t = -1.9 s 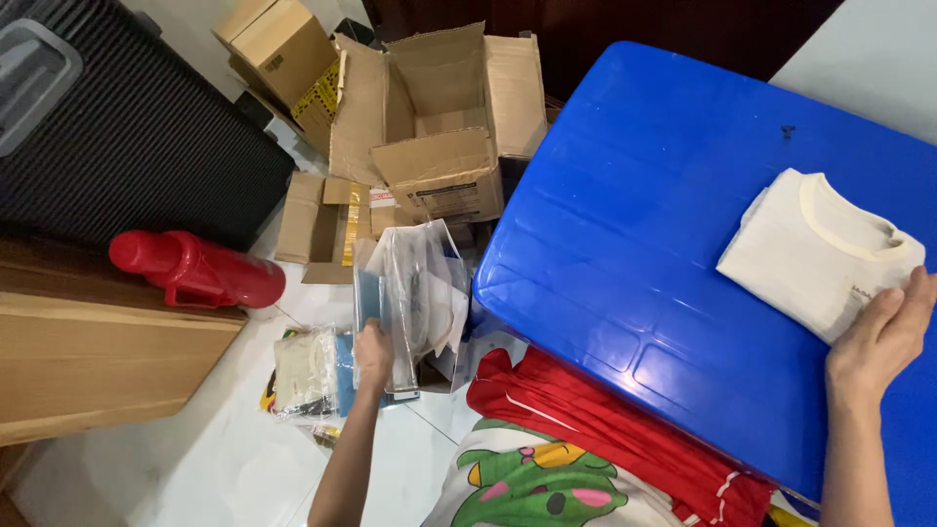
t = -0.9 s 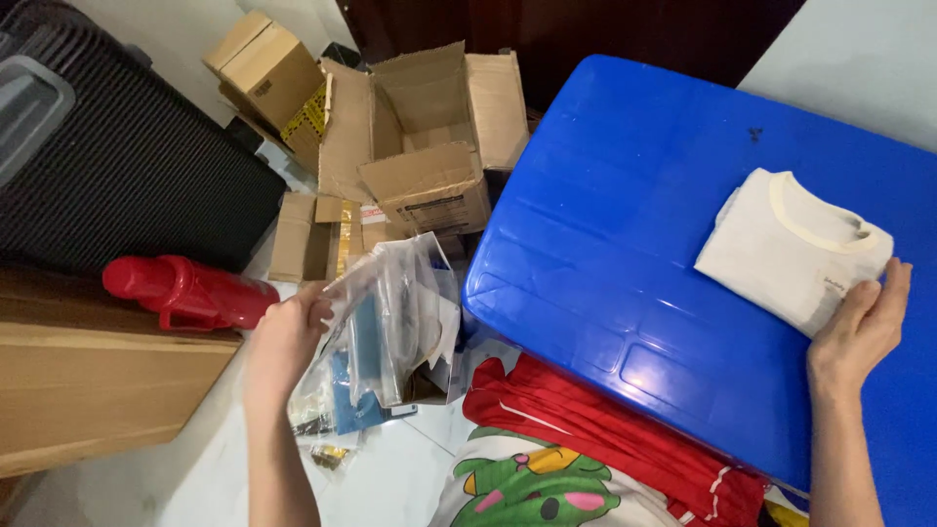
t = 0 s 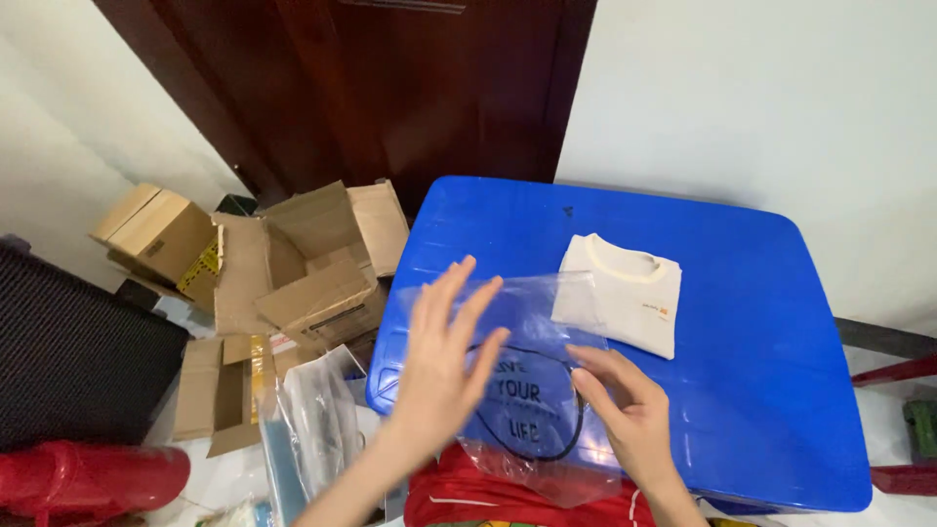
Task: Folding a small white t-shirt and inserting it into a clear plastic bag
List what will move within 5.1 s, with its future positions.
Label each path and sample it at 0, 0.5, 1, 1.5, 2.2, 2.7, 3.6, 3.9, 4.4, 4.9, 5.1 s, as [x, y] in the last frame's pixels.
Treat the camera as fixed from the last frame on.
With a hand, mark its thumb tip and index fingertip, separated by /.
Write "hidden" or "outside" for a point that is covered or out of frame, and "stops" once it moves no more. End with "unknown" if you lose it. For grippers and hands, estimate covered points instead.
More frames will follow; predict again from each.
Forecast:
clear plastic bag with black print: [515, 388] [569, 375] [566, 422] [565, 415] [520, 429] [521, 436] [474, 352] [471, 352] [471, 350] [479, 343] [466, 330]
left hand: [505, 335]/[495, 281] [522, 388]/[518, 329] [521, 414]/[512, 341] [516, 430]/[508, 351] [517, 366]/[520, 379] [526, 374]/[507, 382] [533, 360]/[538, 350] [533, 364]/[539, 352] [528, 361]/[538, 351] [506, 362]/[526, 348] [529, 353]/[547, 342]
right hand: [577, 377]/[570, 354] [549, 419]/[540, 384] [512, 398]/[522, 378] [528, 395]/[524, 390] [568, 375]/[569, 375] [550, 378]/[548, 370] [544, 357]/[556, 346] [527, 375]/[542, 395] [530, 379]/[534, 389] [570, 384]/[574, 394] [549, 382]/[553, 389]

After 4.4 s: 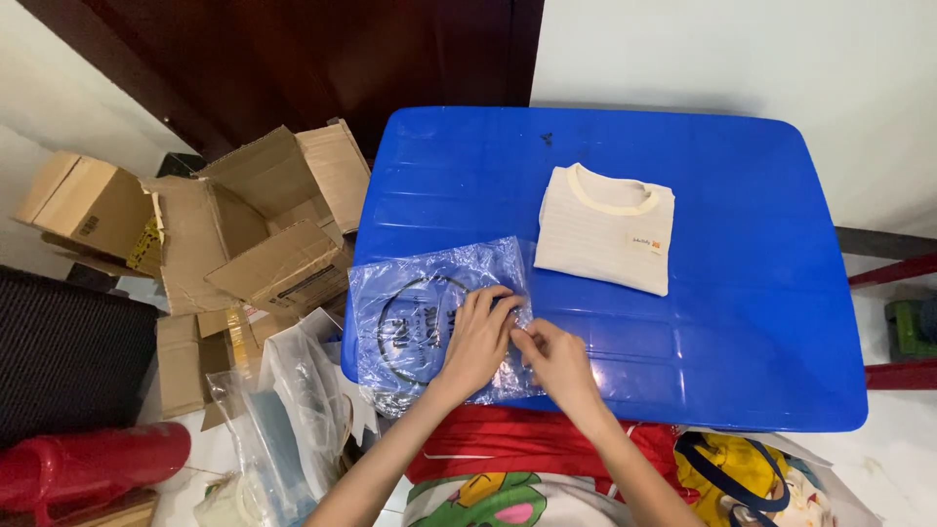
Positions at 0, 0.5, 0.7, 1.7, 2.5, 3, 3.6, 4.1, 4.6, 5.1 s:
small white t-shirt: [606, 230] [606, 230] [606, 230] [614, 231] [621, 239] [623, 254] [619, 257] [625, 273] [627, 282] [641, 273]
clear plastic bag with black print: [442, 325] [447, 317] [430, 304] [417, 309] stops
left hand: [511, 319]/[521, 306] [487, 322]/[507, 304] [511, 311]/[529, 297] [616, 273]/[616, 238] [641, 308]/[654, 289] [610, 272]/[624, 264] [595, 246]/[606, 240] [604, 258]/[594, 235] [622, 264]/[617, 254] [381, 234]/[356, 222]
right hand: [515, 338]/[520, 347] [558, 338]/[562, 347] [536, 337]/[540, 343] [637, 218]/[636, 195] [691, 253]/[684, 230] [661, 284]/[654, 272] [634, 262]/[621, 249] [643, 283]/[631, 267] [645, 293]/[631, 278] [654, 293]/[649, 278]

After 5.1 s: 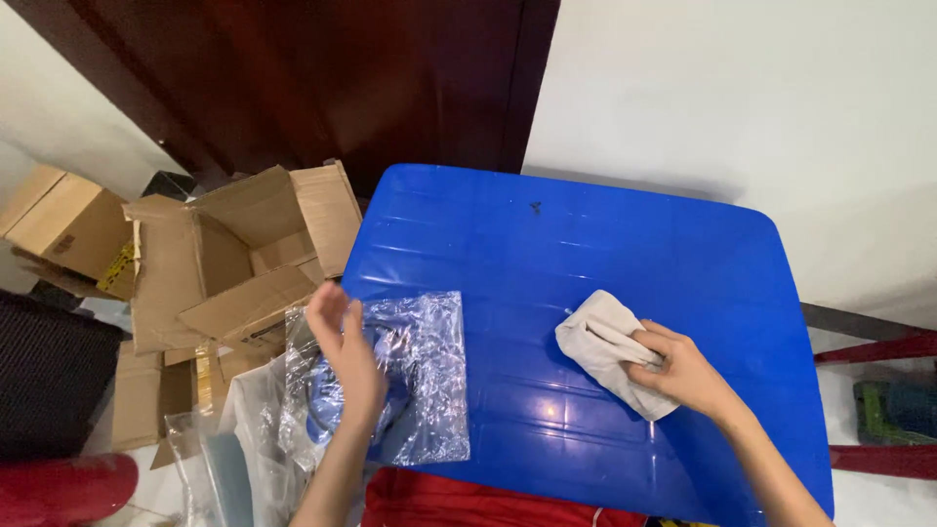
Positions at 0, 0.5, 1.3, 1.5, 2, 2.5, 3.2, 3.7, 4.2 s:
small white t-shirt: [615, 351] [612, 356] [534, 393] [529, 391] [518, 390] [514, 384] [515, 311] [504, 303] [498, 300]
clear plastic bag with black print: [381, 378] [381, 378] [406, 343] [411, 330] [461, 300] [458, 297] [501, 315] stops
left hand: [355, 301]/[331, 285] [447, 383]/[464, 370] [427, 420]/[460, 377] [426, 394]/[455, 359] [495, 374]/[506, 365] [504, 380]/[511, 365] [558, 412]/[563, 401] [491, 404]/[467, 344] [493, 401]/[452, 340]
right hand: [626, 373]/[622, 357] [625, 368]/[637, 373] [536, 394]/[541, 393] [532, 400]/[542, 395] [520, 419]/[514, 395] [520, 383]/[521, 373] [518, 341]/[520, 329] [510, 312]/[518, 292] [463, 344]/[458, 300]

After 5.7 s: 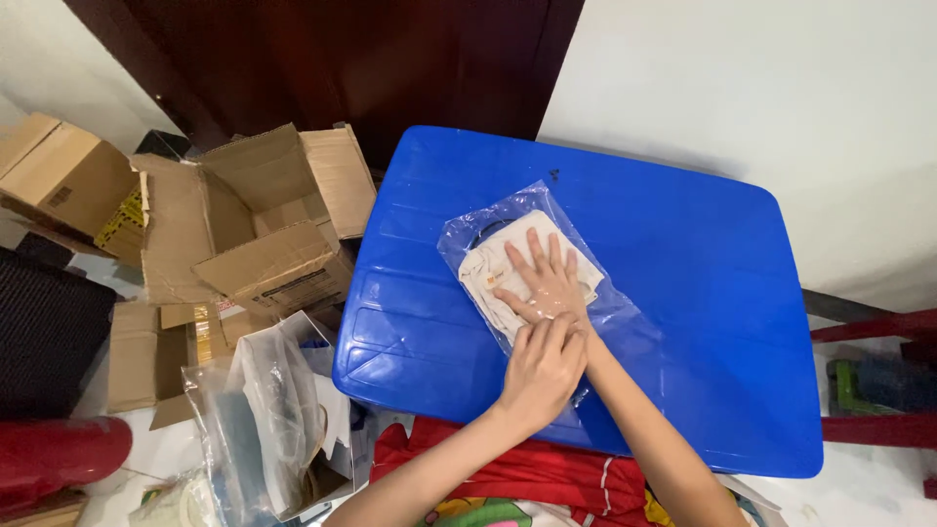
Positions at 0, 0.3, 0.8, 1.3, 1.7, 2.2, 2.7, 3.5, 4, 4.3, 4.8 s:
small white t-shirt: [527, 275] [529, 271] [529, 272] [529, 272] [523, 263] stops
left hand: [590, 344]/[581, 335] [581, 349]/[585, 339] [579, 349]/[583, 341] [577, 350]/[584, 341] [579, 359]/[588, 350] [585, 353]/[592, 349] [577, 352]/[587, 346] [578, 358]/[595, 341] [569, 363]/[592, 348] [575, 366]/[587, 355] [575, 369]/[593, 355]
right hand: [494, 298]/[505, 246] [501, 283]/[501, 243] [479, 291]/[462, 260] [489, 309]/[481, 267] [480, 299]/[474, 250] [478, 285]/[471, 237] [469, 276]/[452, 244] [491, 293]/[487, 250] [538, 308]/[558, 259] [521, 320]/[535, 267] [515, 326]/[520, 293]

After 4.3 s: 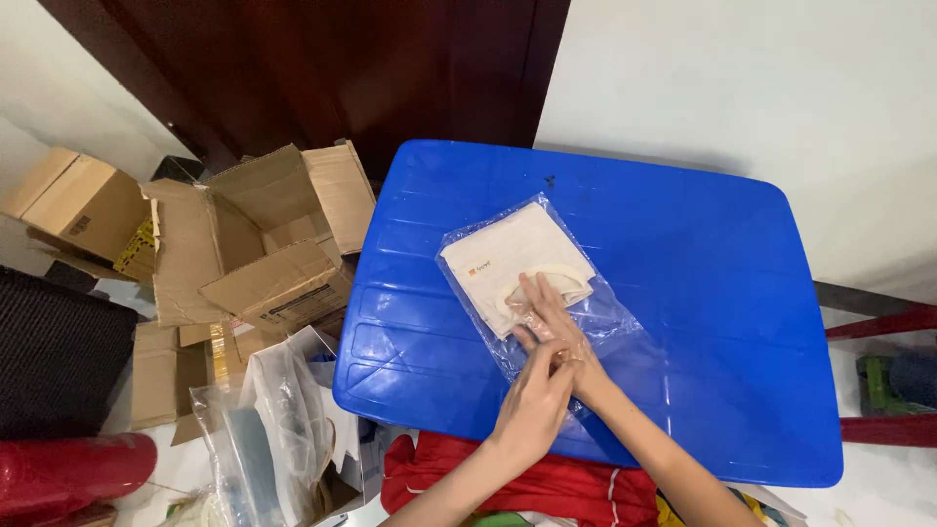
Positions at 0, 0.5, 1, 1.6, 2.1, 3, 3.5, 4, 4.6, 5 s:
small white t-shirt: [517, 269] [516, 270] [516, 269] [518, 266] [529, 301] [526, 353] [525, 369] [533, 353] [536, 347] [525, 345]
clear plastic bag with black print: [539, 297] [538, 298] [543, 301] [548, 320] [568, 327] [563, 338] [564, 341] [556, 321] [545, 327] [534, 330]
left hand: [565, 379]/[576, 368] [565, 382]/[582, 368] [564, 385]/[583, 372] [511, 331]/[522, 323] [445, 313]/[442, 321] [572, 373]/[546, 319] [507, 294]/[500, 290] [482, 295]/[476, 300] [493, 280]/[481, 268] [557, 340]/[520, 300]
right hand: [512, 332]/[524, 279] [509, 338]/[509, 306] [542, 337]/[543, 293] [586, 418]/[576, 383] [648, 376]/[640, 359] [670, 368]/[693, 345] [616, 382]/[641, 368] [563, 417]/[560, 397] [529, 455]/[525, 444] [655, 278]/[656, 271]

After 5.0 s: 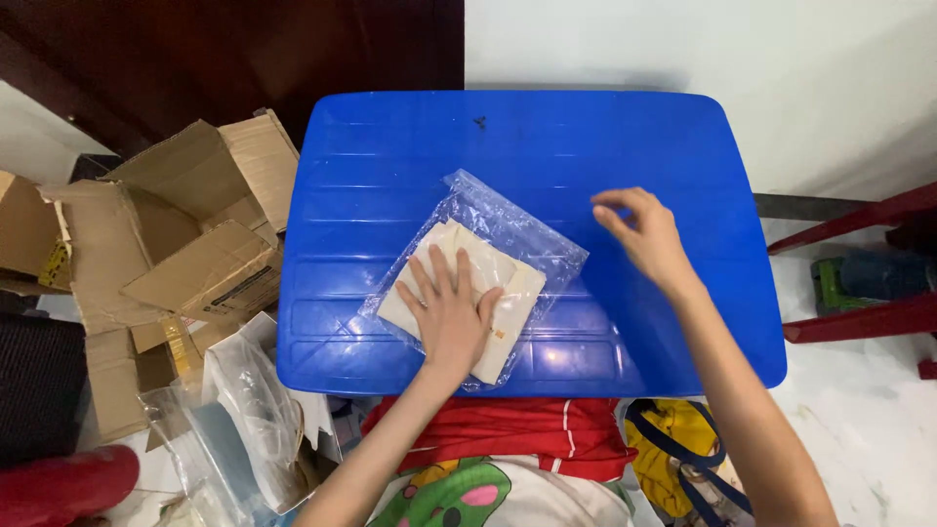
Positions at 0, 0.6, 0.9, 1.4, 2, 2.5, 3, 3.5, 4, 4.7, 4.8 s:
small white t-shirt: [463, 300] [443, 275] [441, 267] [439, 269] [426, 276] [426, 276] [426, 276] [440, 294] stops
clear plastic bag with black print: [476, 283] [463, 272] [460, 269] [460, 276] [469, 278] [475, 276] [481, 291] [490, 301] stops
left hand: [499, 290]/[458, 255] [475, 296]/[478, 240] [481, 308]/[462, 254] [446, 307]/[417, 247] [566, 328]/[560, 288] [545, 309]/[529, 278] [554, 331]/[542, 324] [555, 364]/[550, 353] [558, 372]/[552, 360] stops
right hand: [591, 211]/[593, 204] [560, 233]/[560, 229] [551, 255]/[551, 249] [553, 257]/[550, 254] [580, 268]/[573, 253] [561, 291]/[547, 279] [532, 342]/[500, 308] [433, 359]/[401, 290] [407, 334]/[392, 261] [422, 324]/[407, 261] [422, 348]/[387, 306]

